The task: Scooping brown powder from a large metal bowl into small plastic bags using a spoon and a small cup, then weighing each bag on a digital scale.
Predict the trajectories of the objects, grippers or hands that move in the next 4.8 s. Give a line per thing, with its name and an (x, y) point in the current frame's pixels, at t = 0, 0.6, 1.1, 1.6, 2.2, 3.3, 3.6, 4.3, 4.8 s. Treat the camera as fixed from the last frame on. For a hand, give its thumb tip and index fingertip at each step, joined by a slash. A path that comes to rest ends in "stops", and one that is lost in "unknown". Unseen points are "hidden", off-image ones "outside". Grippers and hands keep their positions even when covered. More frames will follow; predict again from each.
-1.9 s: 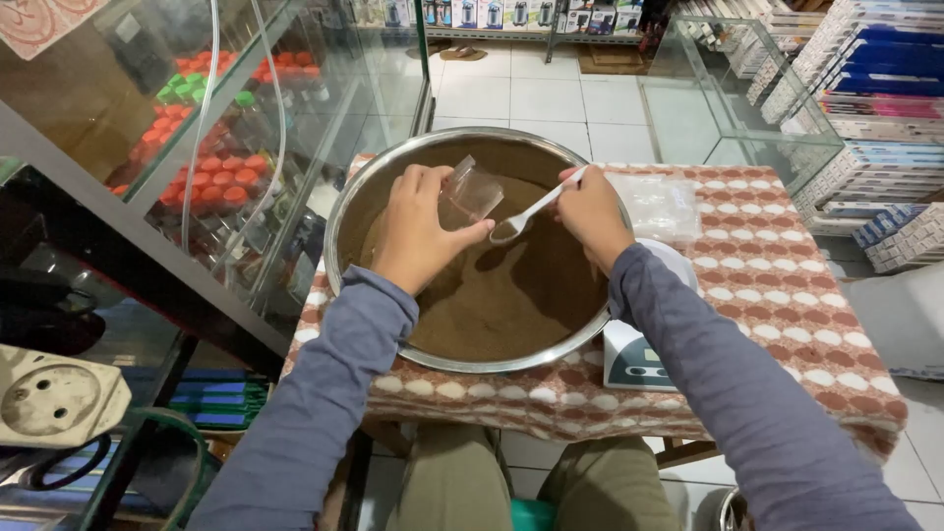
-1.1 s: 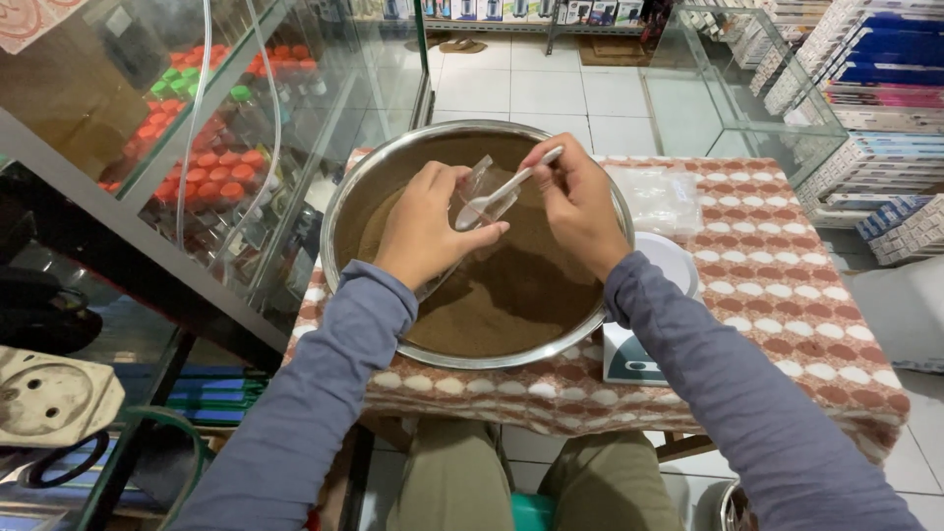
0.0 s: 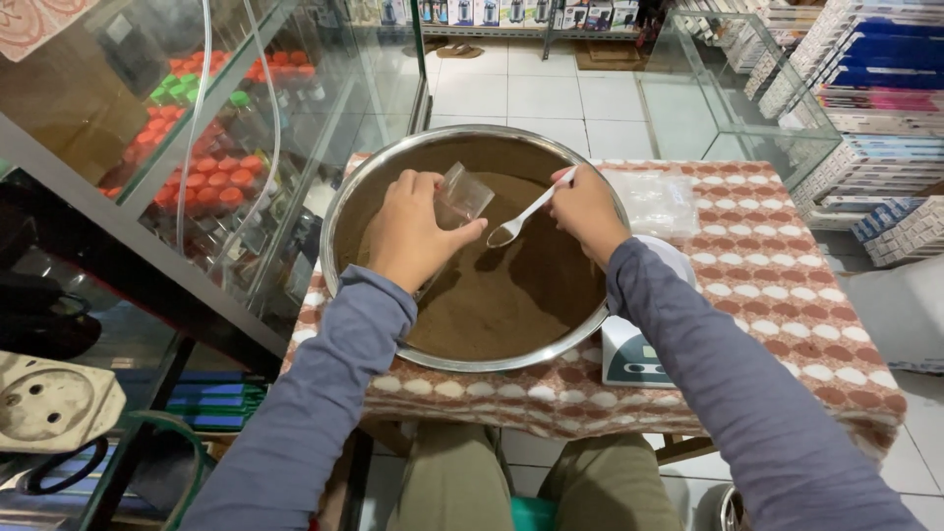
white plastic spoon: (529, 211) (516, 184) (569, 144) (515, 237) (532, 215) (556, 149) (508, 230) (532, 209) (538, 172)
left hand: (486, 230)/(440, 192) (497, 242)/(462, 201) (491, 210)/(443, 166) (476, 190)/(422, 153) (489, 232)/(446, 184) (501, 228)/(461, 188) (495, 222)/(451, 168) (488, 228)/(445, 180) (495, 247)/(458, 206)
right hand: (561, 184)/(553, 184) (548, 163)/(538, 156) (624, 139)/(619, 135) (524, 212)/(523, 209) (567, 183)/(557, 184) (608, 138)/(599, 132) (520, 208)/(518, 201) (569, 185)/(558, 179) (579, 152)/(571, 146)

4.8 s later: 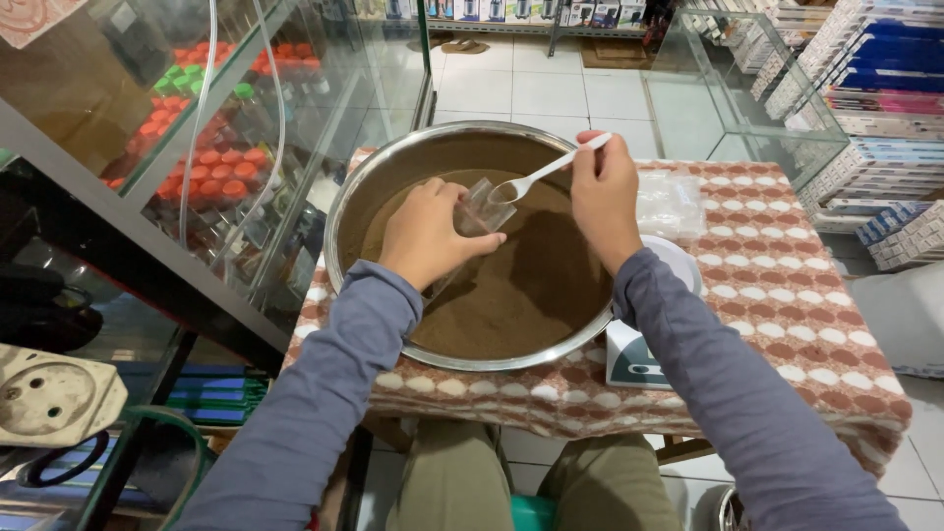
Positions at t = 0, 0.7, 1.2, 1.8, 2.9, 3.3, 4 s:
white plastic spoon: (546, 170) (576, 149) (514, 251) (545, 195) (569, 157) (514, 248) (553, 198)
small clear zip bag: (474, 223) (463, 208) (471, 201) (464, 211) (465, 207) (475, 207) (460, 210)
left hand: (501, 245)/(464, 203) (504, 216)/(455, 175) (498, 217)/(462, 157) (492, 229)/(452, 189) (506, 218)/(460, 167) (502, 226)/(472, 164) (487, 226)/(445, 190)
right hand: (588, 151)/(580, 144) (629, 139)/(622, 132) (520, 231)/(517, 227) (588, 165)/(577, 162) (618, 136)/(610, 135) (518, 231)/(520, 226) (593, 171)/(578, 166)

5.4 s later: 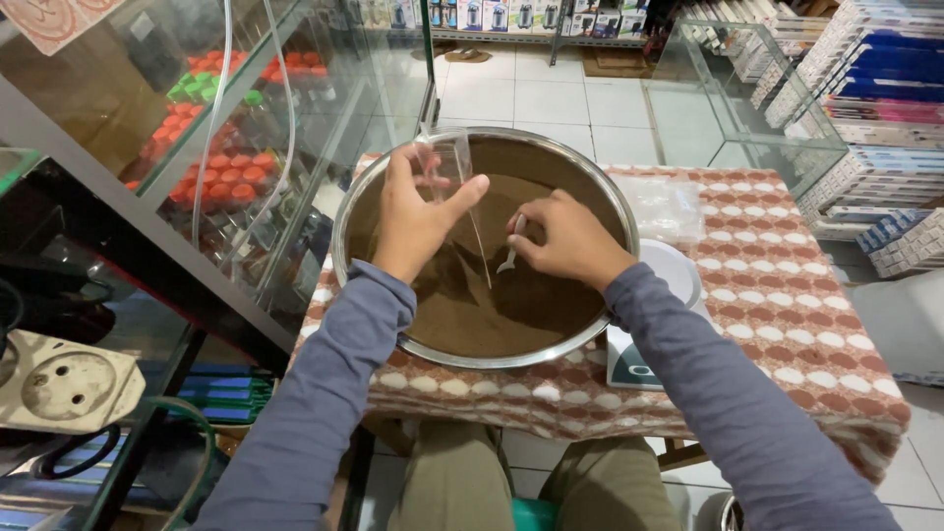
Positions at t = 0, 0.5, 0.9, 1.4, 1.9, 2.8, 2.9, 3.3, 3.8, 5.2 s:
small clear zip bag: (454, 209) (481, 200) (490, 200) (496, 192) (483, 172) (495, 174) (498, 171) (497, 165) (490, 174) (440, 189)
left hand: (484, 184)/(429, 155) (505, 198)/(462, 153) (471, 188)/(493, 176) (445, 172)/(442, 165) (458, 195)/(452, 211) (460, 183)/(461, 201) (448, 182)/(457, 199) (442, 184)/(453, 195) (432, 199)/(456, 209) (472, 200)/(448, 117)
right hand: (511, 243)/(517, 237) (493, 223)/(511, 226) (506, 203)/(517, 201) (541, 152)/(544, 142) (518, 150)/(523, 146) (551, 132)/(564, 144) (550, 134)/(560, 148) (547, 126)/(556, 142) (540, 143)/(550, 156) (516, 248)/(527, 229)

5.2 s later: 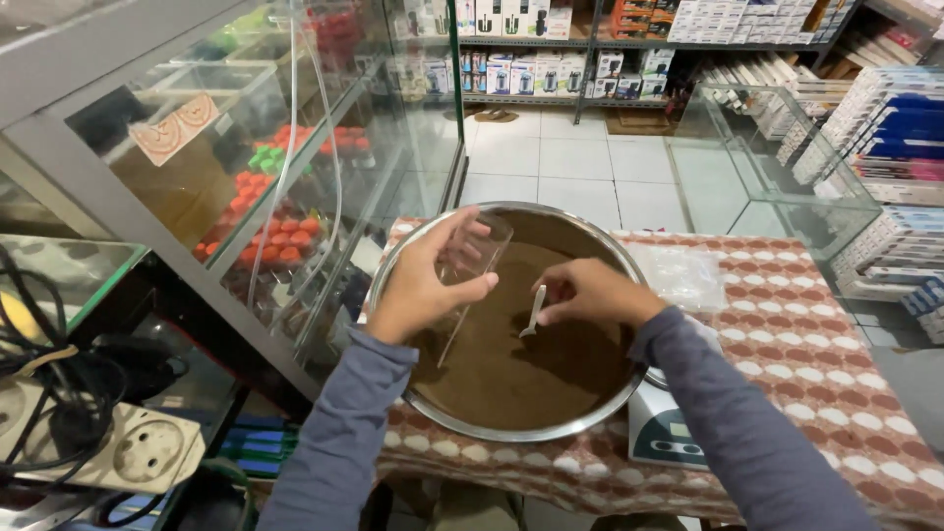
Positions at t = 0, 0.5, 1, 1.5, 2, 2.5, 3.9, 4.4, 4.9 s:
white plastic spoon: (535, 311) (529, 299) (538, 294) (577, 244) (535, 262) (551, 254) (578, 239) (523, 276) (541, 292)
small clear zip bag: (466, 273) (478, 283) (482, 283) (489, 291) (499, 289) (496, 293) (495, 296) (495, 290) (490, 288)
left hand: (495, 284)/(475, 210) (498, 313)/(475, 227) (500, 305)/(480, 240) (507, 314)/(480, 256) (521, 312)/(499, 252) (513, 317)/(497, 254) (513, 319)/(491, 266) (521, 313)/(496, 251) (513, 310)/(489, 247)
right hand: (536, 324)/(547, 305) (541, 280)/(536, 283) (556, 270)/(552, 277) (610, 222)/(601, 226) (557, 244)/(550, 252) (583, 232)/(577, 233) (615, 219)/(607, 222) (546, 253)/(539, 257) (550, 265)/(550, 269)

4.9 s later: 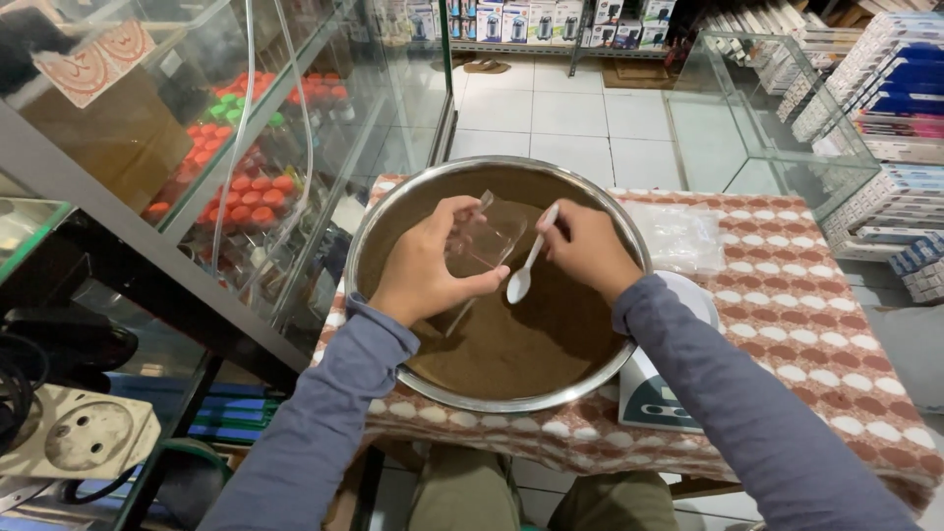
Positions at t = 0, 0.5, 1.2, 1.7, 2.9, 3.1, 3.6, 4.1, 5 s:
white plastic spoon: (533, 255) (532, 278) (580, 195) (514, 231) (538, 262) (553, 231) (566, 198) (552, 203) (539, 269)
left hand: (502, 276)/(475, 206) (500, 269)/(473, 201) (506, 278)/(476, 224) (514, 282)/(491, 220) (503, 278)/(477, 216) (503, 273)/(474, 215) (508, 284)/(483, 225) stops
right hand: (543, 226)/(542, 230) (539, 252)/(537, 259) (620, 174)/(611, 175) (540, 210)/(533, 211) (557, 233)/(554, 237) (582, 204)/(572, 206) (604, 168)/(595, 170) (595, 179)/(578, 186) (554, 236)/(553, 245)

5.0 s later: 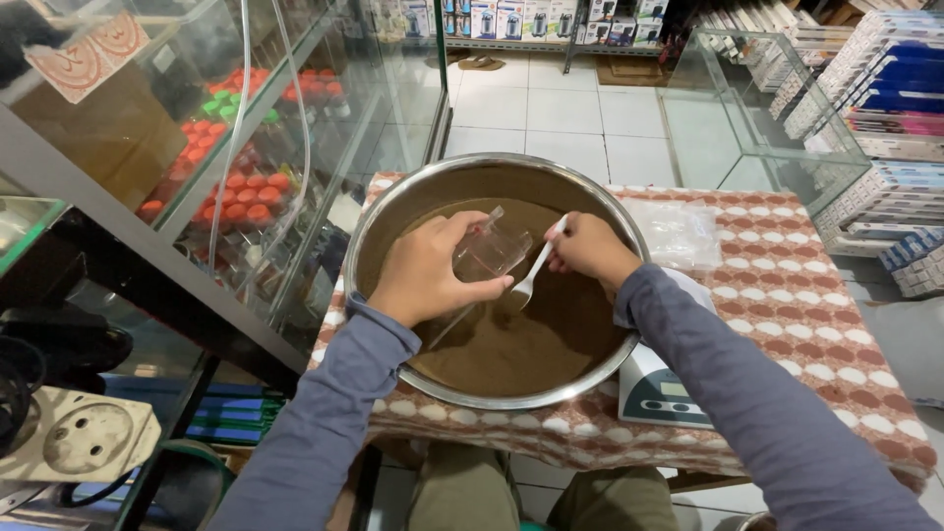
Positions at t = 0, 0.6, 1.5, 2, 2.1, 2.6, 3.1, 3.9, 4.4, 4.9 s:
white plastic spoon: (537, 265) (579, 188) (578, 176) (562, 214) (551, 220) hidden hidden (537, 226) (540, 239) (549, 232)
small clear zip bag: (484, 258) (483, 261) (472, 250) (472, 250) (472, 250) (468, 247) (469, 245) (467, 244) (479, 254) (476, 252)
left hand: (507, 285)/(485, 222) (506, 285)/(483, 224) (500, 269)/(470, 210) (497, 270)/(466, 209) (496, 270)/(465, 209) (494, 268)/(461, 207) (496, 267)/(461, 205) (495, 258)/(457, 202) (503, 277)/(477, 218) (500, 271)/(474, 217)
right hand: (552, 233)/(550, 242) (619, 163)/(606, 164) (637, 156)/(618, 163) (564, 195)/(571, 201) (553, 218)/(561, 222) (565, 219)/(567, 217) (531, 241)/(541, 237) (551, 192)/(547, 205) (555, 216)/(554, 223) (577, 203)/(569, 208)

